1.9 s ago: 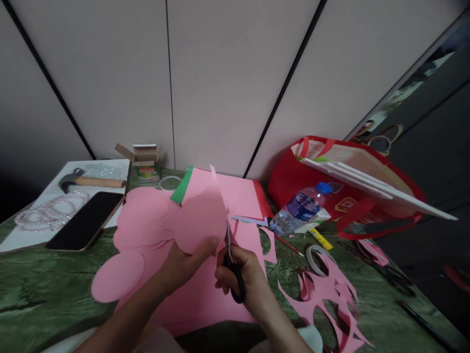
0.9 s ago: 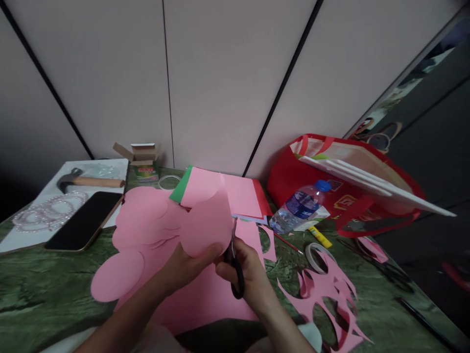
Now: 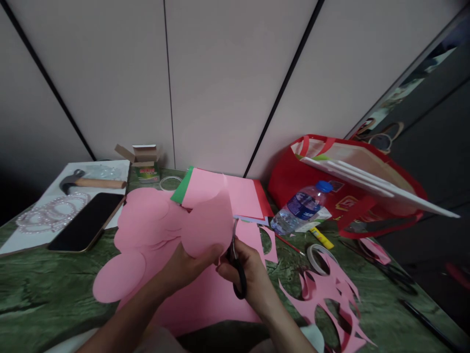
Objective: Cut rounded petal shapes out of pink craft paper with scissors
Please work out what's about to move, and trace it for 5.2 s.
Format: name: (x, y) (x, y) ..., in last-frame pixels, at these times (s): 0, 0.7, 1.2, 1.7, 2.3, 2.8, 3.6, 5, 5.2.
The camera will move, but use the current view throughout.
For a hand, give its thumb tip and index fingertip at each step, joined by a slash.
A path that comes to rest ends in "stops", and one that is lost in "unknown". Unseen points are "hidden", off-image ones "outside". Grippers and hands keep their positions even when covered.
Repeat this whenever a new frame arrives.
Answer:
left hand: (219, 246)/(219, 257) (216, 243)/(212, 256) (214, 241)/(210, 252) (214, 240)/(209, 251) (212, 237)/(207, 248) (210, 233)/(206, 243) (215, 242)/(214, 245) (212, 237)/(206, 247) (210, 235)/(204, 246)

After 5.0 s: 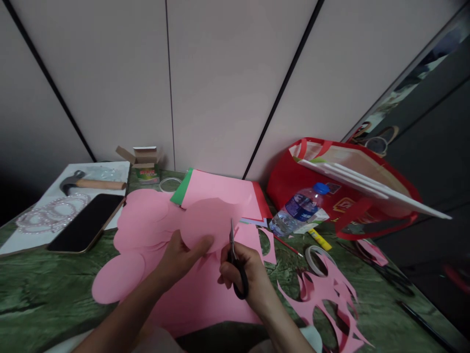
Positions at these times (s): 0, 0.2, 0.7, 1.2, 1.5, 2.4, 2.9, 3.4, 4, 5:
left hand: (211, 238)/(206, 247) (210, 236)/(204, 247) (210, 233)/(209, 237) (216, 238)/(217, 230) (216, 240)/(216, 231) (215, 237)/(215, 228) (214, 237)/(213, 237) (212, 234)/(212, 235) (210, 232)/(208, 239) (214, 237)/(212, 236)

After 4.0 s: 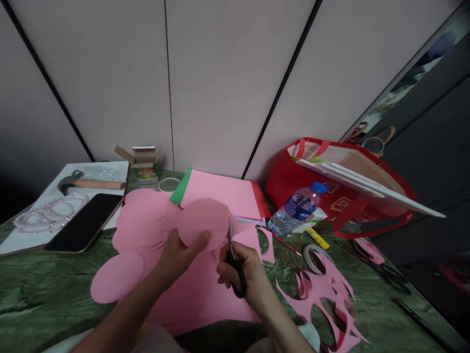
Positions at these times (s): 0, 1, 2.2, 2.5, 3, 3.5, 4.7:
left hand: (209, 231)/(207, 238) (212, 236)/(210, 236) (206, 232)/(200, 246) (204, 230)/(201, 242) (202, 228)/(201, 236) (208, 234)/(205, 222) (202, 227)/(198, 210)
right hand: (212, 264)/(223, 266) (211, 266)/(220, 261) (214, 261)/(219, 259) (212, 262)/(219, 261) (213, 263)/(218, 258) (215, 262)/(223, 260) (213, 259)/(223, 262)

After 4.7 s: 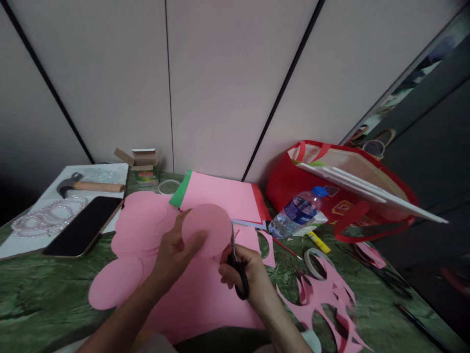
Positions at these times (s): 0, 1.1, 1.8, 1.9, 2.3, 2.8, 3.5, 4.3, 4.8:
black-handled scissors: (235, 259) (236, 257) (235, 258) (235, 258) (236, 258) (235, 258) (235, 258) (235, 259) (241, 247)
left hand: (202, 232)/(199, 215) (204, 229)/(200, 214) (205, 232)/(200, 215) (205, 233)/(200, 215) (205, 231)/(200, 215) (204, 232)/(201, 215) (204, 232)/(200, 214) (204, 232)/(199, 215) (202, 229)/(203, 236)
right hand: (214, 265)/(224, 268) (217, 265)/(222, 262) (216, 269)/(221, 262) (216, 269)/(221, 262) (216, 268)/(223, 264) (215, 266)/(224, 266) (215, 269)/(223, 265) (216, 268)/(223, 266) (227, 244)/(232, 241)

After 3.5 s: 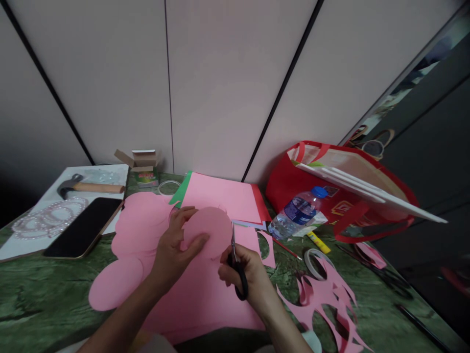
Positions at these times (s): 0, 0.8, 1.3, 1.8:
black-handled scissors: (235, 259) (235, 259) (241, 247) (218, 267)
left hand: (204, 233)/(200, 215) (204, 233)/(199, 216) (203, 229)/(203, 237) (208, 240)/(206, 219)
right hand: (215, 270)/(223, 266) (216, 268)/(223, 267) (228, 245)/(232, 242) (219, 258)/(211, 238)

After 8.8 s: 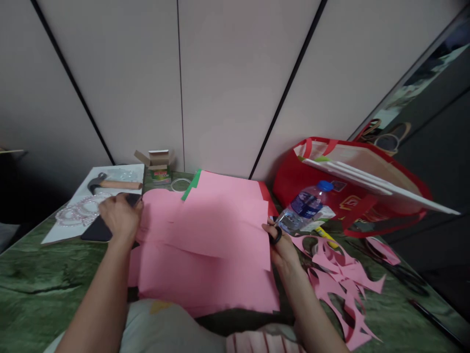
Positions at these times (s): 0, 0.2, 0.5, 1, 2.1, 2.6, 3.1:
black-handled scissors: (274, 233) (283, 231) (292, 231) (253, 223) (224, 237) (228, 239) (229, 242)
pink craft paper sheet: (219, 227) (232, 220) (248, 218) (189, 186) (195, 194) (190, 194) (192, 191)
left hand: (147, 195)/(130, 195) (209, 220)/(205, 246) (237, 243)/(237, 249) (213, 214)/(209, 210) (202, 209)/(198, 203) (197, 211)/(192, 205) (200, 210)/(193, 210)
right hand: (264, 225)/(267, 220) (269, 221)/(273, 217) (278, 218)/(276, 214) (240, 221)/(246, 212) (203, 247)/(208, 234) (208, 242)/(211, 235) (210, 250)/(212, 237)

